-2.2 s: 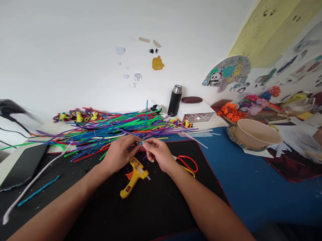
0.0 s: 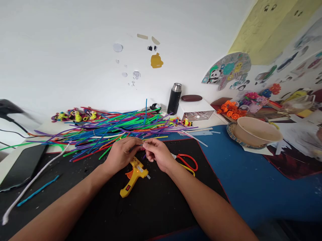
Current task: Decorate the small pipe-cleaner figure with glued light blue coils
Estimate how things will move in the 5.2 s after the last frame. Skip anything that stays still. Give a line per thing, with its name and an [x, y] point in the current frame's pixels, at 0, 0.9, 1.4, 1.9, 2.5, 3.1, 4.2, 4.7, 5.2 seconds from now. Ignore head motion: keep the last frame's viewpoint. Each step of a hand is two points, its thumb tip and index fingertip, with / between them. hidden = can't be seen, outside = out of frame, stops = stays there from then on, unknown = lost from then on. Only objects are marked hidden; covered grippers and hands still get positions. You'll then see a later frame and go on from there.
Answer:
left hand: [141, 145]/[143, 145] [140, 143]/[141, 142] [141, 144]/[142, 142] [140, 144]/[142, 144] [141, 145]/[143, 146] [143, 146]/[143, 139] [140, 144]/[143, 142] [141, 141]/[141, 139] [142, 144]/[143, 142]
right hand: [142, 144]/[145, 145] [145, 139]/[147, 144] [144, 141]/[146, 144] [143, 142]/[145, 145] [143, 144]/[145, 145] [145, 141]/[147, 143] [144, 140]/[146, 144] [146, 138]/[148, 144] [142, 142]/[145, 145]

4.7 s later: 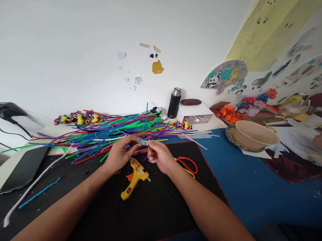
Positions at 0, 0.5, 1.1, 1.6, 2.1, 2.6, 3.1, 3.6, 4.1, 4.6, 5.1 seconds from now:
left hand: [142, 144]/[142, 142] [143, 147]/[144, 145] [142, 145]/[143, 144] [142, 145]/[142, 145] [142, 146]/[142, 147] [142, 145]/[142, 146] [142, 142]/[141, 140] [141, 141]/[139, 141] [145, 146]/[142, 147] [145, 146]/[142, 149] [146, 148]/[143, 150]
right hand: [147, 140]/[149, 146] [144, 144]/[145, 147] [144, 145]/[146, 147] [143, 145]/[145, 147] [143, 146]/[145, 147] [142, 146]/[144, 147] [146, 142]/[147, 145] [148, 139]/[149, 145] [146, 142]/[147, 147] [145, 143]/[147, 147] [143, 144]/[146, 148]

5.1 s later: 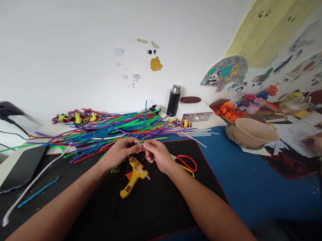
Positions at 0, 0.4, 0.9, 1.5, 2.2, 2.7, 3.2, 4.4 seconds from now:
left hand: [144, 147]/[141, 149] [144, 145]/[141, 148] [140, 140]/[140, 144] [138, 140]/[139, 140] [138, 140]/[138, 139] stops
right hand: [142, 143]/[145, 147] [143, 142]/[145, 146] [143, 142]/[145, 145] [146, 139]/[148, 144] [146, 139]/[148, 144] [148, 136]/[149, 144] [148, 137]/[147, 142] [145, 140]/[145, 144]

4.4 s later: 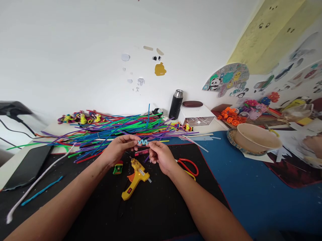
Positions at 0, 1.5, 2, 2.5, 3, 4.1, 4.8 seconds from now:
left hand: [140, 142]/[140, 140] [138, 137]/[139, 136] [148, 150]/[147, 141] [143, 146]/[146, 145] [143, 146]/[147, 144] [141, 146]/[146, 141] [140, 139]/[139, 146]

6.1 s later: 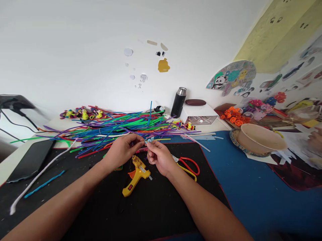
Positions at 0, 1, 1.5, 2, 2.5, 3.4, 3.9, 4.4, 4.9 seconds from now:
left hand: [146, 142]/[144, 145] [149, 143]/[145, 146] [149, 144]/[145, 148] [148, 142]/[144, 147] [148, 142]/[144, 147] [140, 139]/[138, 142] [141, 140]/[139, 143] [140, 135]/[139, 142] [142, 140]/[139, 139]
right hand: [146, 143]/[149, 147] [147, 143]/[149, 147] [148, 143]/[150, 146] [147, 143]/[148, 145] [147, 143]/[147, 145] [153, 137]/[149, 142] [151, 139]/[150, 143] stops

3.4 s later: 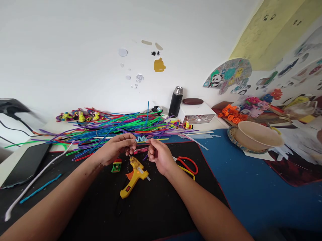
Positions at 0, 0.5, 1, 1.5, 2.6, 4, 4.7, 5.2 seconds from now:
left hand: [137, 140]/[135, 143] [138, 141]/[136, 144] [136, 136]/[136, 143] [138, 140]/[136, 140] [140, 142]/[137, 144] [138, 145]/[139, 144] [143, 150]/[142, 146] [143, 147]/[143, 148]

